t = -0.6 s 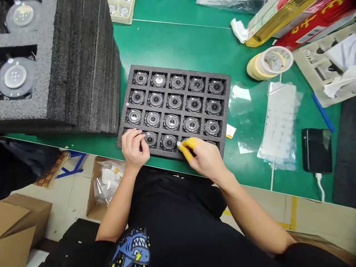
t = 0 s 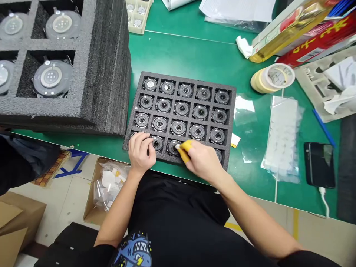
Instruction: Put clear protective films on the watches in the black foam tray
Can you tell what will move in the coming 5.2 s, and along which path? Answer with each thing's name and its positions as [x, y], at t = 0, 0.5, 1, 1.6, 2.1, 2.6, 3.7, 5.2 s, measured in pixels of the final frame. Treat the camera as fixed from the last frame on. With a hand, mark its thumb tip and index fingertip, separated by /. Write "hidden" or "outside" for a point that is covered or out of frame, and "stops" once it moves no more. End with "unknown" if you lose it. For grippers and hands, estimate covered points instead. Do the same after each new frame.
small white wiping cloth: [177, 147] [169, 141] [176, 150] [178, 149] [157, 143] [154, 140] [159, 145] [150, 143]
left hand: [149, 144]/[154, 140] [149, 143]/[154, 140] [150, 144]/[154, 140] [149, 145]/[154, 140] [141, 156]/[145, 151] [147, 158]/[152, 152] stops
right hand: [176, 148]/[177, 150] [174, 146]/[175, 148] [175, 148]/[177, 150] [176, 147]/[178, 149] [159, 146]/[159, 147] [157, 145]/[159, 145] [157, 145]/[159, 146] [157, 149]/[159, 150]

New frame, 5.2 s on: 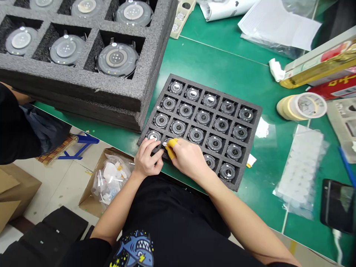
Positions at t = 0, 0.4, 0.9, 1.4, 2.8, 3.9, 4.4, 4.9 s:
small white wiping cloth: [165, 144] [172, 145] [166, 144] [199, 152] [155, 156] [160, 156] [152, 150] [159, 152]
left hand: [159, 157]/[165, 152] [158, 156]/[165, 152] [158, 156]/[165, 152] [165, 161]/[166, 157] [153, 162]/[154, 148] stops
right hand: [171, 151]/[172, 153] [174, 147]/[174, 148] [172, 147]/[172, 148] [197, 153]/[199, 154] [159, 158]/[159, 161] [160, 156]/[160, 156] stops

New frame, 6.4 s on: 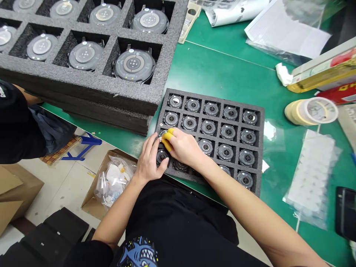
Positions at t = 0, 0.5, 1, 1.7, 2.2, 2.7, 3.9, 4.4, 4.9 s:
small white wiping cloth: [161, 138] [165, 133] [170, 133] [167, 131] [168, 137] [191, 132] [185, 142] [184, 133] [186, 143]
right hand: [164, 138]/[165, 140] [168, 135]/[168, 136] [169, 134]/[170, 136] [168, 135]/[168, 136] [168, 139]/[168, 140] [188, 135]/[188, 137] [187, 140]/[185, 142] stops

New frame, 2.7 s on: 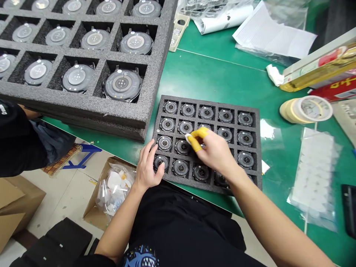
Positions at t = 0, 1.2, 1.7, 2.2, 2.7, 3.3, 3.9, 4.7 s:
small white wiping cloth: [188, 138] [183, 148] [181, 139] [184, 148] [204, 146] [200, 148] [202, 148] [197, 143]
left hand: [163, 164]/[159, 145] [163, 161]/[160, 144] [162, 160]/[160, 144] [162, 160]/[160, 144] [161, 159]/[159, 143] stops
right hand: [185, 141]/[185, 143] [185, 146]/[183, 147] [186, 144]/[184, 146] [185, 146]/[184, 148] [210, 147]/[208, 148] [205, 148]/[201, 148] [204, 147]/[201, 149] [205, 148]/[202, 151]

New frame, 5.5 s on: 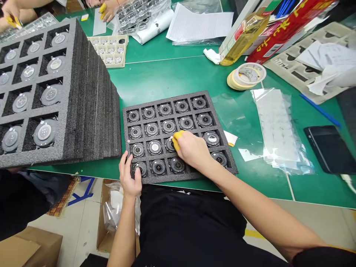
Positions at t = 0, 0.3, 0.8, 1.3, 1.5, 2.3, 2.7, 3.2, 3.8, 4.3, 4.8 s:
small white wiping cloth: [172, 138] [170, 138] [204, 140] [191, 145] [189, 137] [195, 144] [186, 139] [193, 140] [197, 133] [212, 137] [209, 133]
right hand: [174, 142]/[174, 145] [174, 144]/[175, 146] [205, 141]/[204, 142] [194, 143]/[193, 146] [195, 140]/[193, 143] [196, 142]/[194, 144] [192, 139]/[191, 142] [194, 140]/[193, 144] [201, 133]/[200, 136] [215, 138]/[212, 138] [214, 136]/[211, 136]

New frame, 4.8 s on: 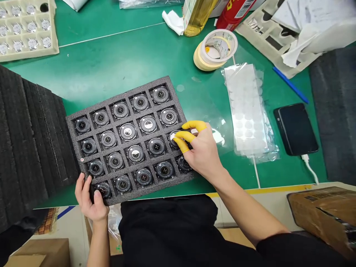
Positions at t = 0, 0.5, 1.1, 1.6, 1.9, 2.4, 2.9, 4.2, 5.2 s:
small white wiping cloth: [173, 136] [174, 134] [174, 144] [174, 131] [172, 137] [174, 134] [176, 133] [178, 140] [173, 138]
right hand: [178, 139]/[175, 139] [178, 137]/[176, 137] [176, 141]/[174, 141] [179, 136]/[177, 134] [177, 139]/[175, 137] [180, 136]/[177, 135] [181, 134]/[177, 134] [183, 142]/[182, 146] [179, 142]/[169, 141]

